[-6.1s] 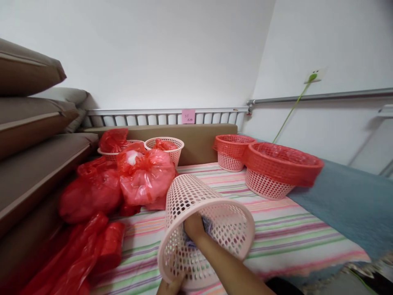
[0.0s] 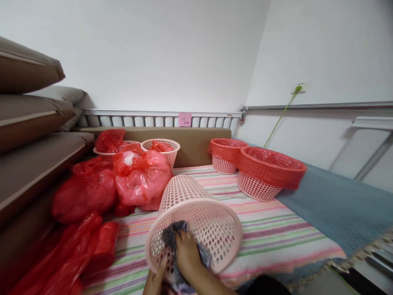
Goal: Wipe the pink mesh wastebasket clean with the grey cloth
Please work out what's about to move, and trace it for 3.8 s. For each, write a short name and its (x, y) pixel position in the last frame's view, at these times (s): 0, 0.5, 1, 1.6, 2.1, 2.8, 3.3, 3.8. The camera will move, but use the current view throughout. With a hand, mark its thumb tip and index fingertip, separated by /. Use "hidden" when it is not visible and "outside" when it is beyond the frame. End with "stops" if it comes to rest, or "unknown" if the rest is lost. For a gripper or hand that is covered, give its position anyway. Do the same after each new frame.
grey cloth: (183, 248) (189, 227) (184, 239) (181, 253) (187, 230) (182, 252) (182, 255) (187, 231)
right hand: (181, 242)/(175, 232) (177, 212)/(176, 204) (181, 234)/(176, 227) (179, 251)/(172, 239) (177, 217)/(175, 211) (181, 253)/(173, 241) (180, 255)/(173, 243) (178, 215)/(175, 210)

